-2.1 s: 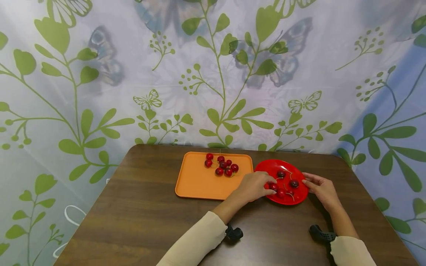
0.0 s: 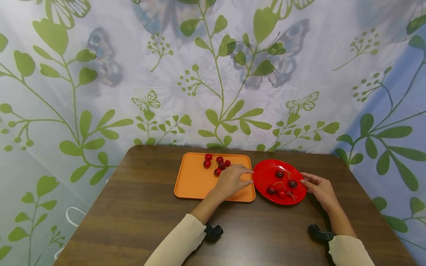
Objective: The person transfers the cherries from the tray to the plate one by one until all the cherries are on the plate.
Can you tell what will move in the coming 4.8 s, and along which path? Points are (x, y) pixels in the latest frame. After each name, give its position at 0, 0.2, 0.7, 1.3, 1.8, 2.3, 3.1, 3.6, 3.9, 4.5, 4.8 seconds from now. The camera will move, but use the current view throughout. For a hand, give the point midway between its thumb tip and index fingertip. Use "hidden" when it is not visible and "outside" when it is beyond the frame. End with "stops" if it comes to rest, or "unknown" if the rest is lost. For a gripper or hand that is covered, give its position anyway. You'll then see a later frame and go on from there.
pair of cherries: (208, 160) (208, 160) (208, 160) (208, 160) (208, 161) (209, 162) (207, 161) (209, 158) (213, 157) (222, 158) (228, 160)
left hand: (256, 179) (250, 176) (237, 169) (220, 163) (214, 164) (214, 167) (213, 163) (216, 158) (221, 157) (230, 159) (234, 161)

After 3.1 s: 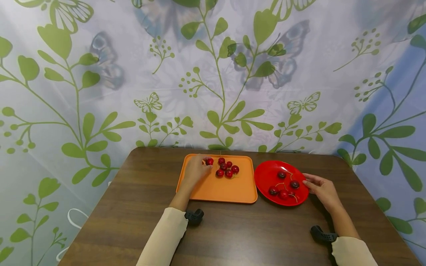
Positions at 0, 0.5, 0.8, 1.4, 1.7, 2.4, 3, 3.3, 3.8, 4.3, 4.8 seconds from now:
pair of cherries: (208, 162) (210, 159) (214, 158) (224, 159) (229, 161) (236, 164) (244, 168) (251, 170) (260, 175) (264, 178) (266, 180)
left hand: (215, 164) (218, 159) (222, 158) (231, 160) (236, 162) (243, 166) (252, 170) (260, 172) (269, 177) (272, 179) (272, 181)

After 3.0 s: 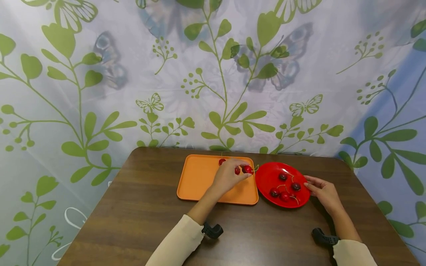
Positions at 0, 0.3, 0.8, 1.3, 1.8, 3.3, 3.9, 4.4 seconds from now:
pair of cherries: (246, 169) (253, 172) (262, 177) (265, 180) (268, 182) stops
left hand: (254, 171) (261, 173) (271, 179) (274, 181) (274, 183) (277, 189) (278, 189) (272, 185)

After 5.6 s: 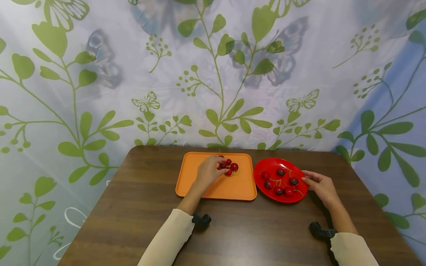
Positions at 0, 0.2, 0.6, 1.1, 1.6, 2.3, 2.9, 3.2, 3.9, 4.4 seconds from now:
pair of cherries: (222, 166) (220, 167) (221, 168) (219, 168) (217, 165) (221, 162) (236, 159) (243, 159) (258, 158) (263, 160)
left hand: (230, 167) (226, 168) (224, 172) (223, 172) (221, 168) (225, 164) (238, 162) (246, 161) (261, 161) (267, 162)

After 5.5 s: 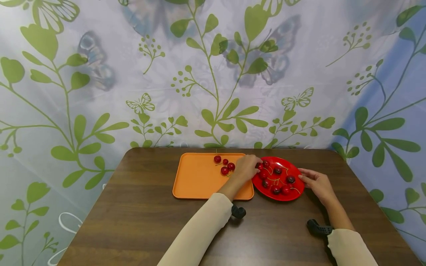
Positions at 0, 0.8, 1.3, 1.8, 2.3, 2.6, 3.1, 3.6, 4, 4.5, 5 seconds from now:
left hand: (264, 167) (261, 166) (254, 165) (242, 162) (233, 163) (231, 165) (229, 169) (229, 172) (229, 173) (228, 172) (228, 169)

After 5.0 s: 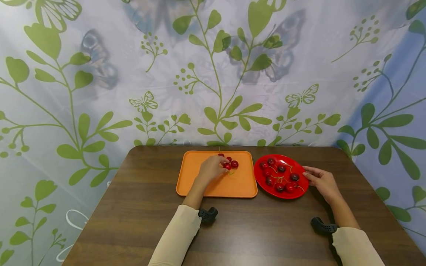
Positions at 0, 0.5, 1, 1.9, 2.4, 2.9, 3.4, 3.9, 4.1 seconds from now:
red cherry: (228, 166) (232, 164) (236, 164) (256, 165) (268, 164) (274, 163) (277, 165) stops
left hand: (232, 167) (237, 166) (242, 165) (262, 166) (275, 166) (281, 166) (282, 167) stops

